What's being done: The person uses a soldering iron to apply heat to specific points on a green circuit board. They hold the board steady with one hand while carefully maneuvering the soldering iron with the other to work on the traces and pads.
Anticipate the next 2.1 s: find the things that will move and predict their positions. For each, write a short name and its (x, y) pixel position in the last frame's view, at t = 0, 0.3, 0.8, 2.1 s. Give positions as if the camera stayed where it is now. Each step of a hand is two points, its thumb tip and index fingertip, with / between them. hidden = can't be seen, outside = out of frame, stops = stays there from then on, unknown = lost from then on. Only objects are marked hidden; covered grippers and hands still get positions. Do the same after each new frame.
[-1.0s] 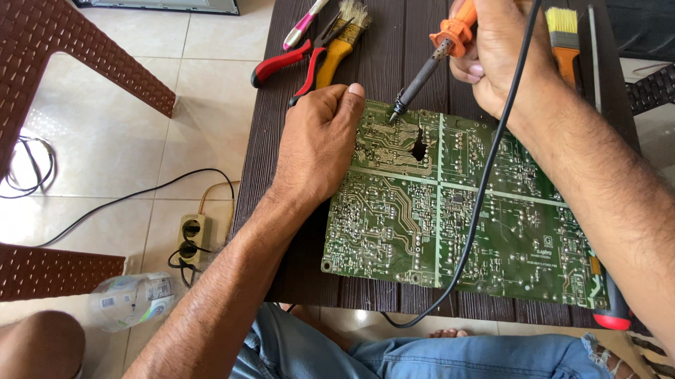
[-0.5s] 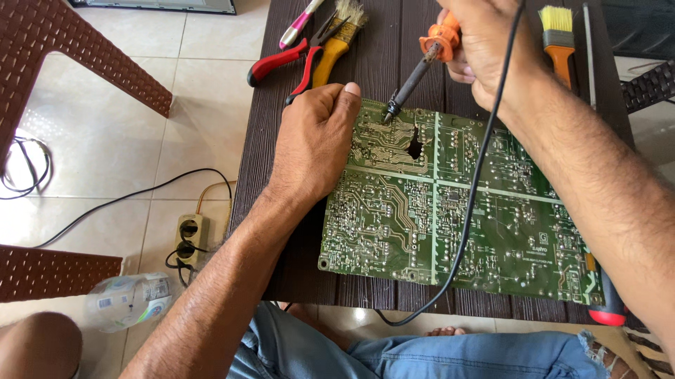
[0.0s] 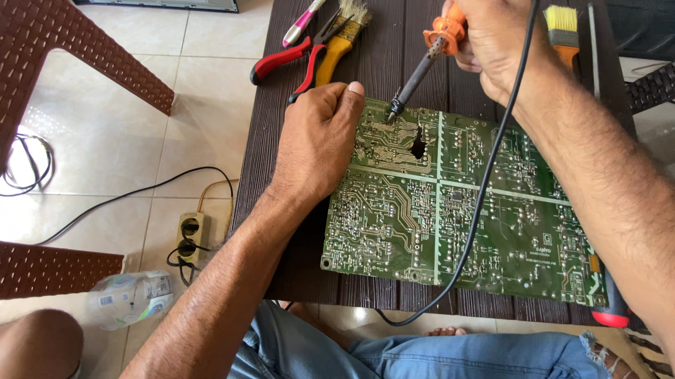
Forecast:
right hand: (450, 18)/(459, 22) (445, 27)/(450, 35) (445, 23)/(449, 30) outside/(461, 22)

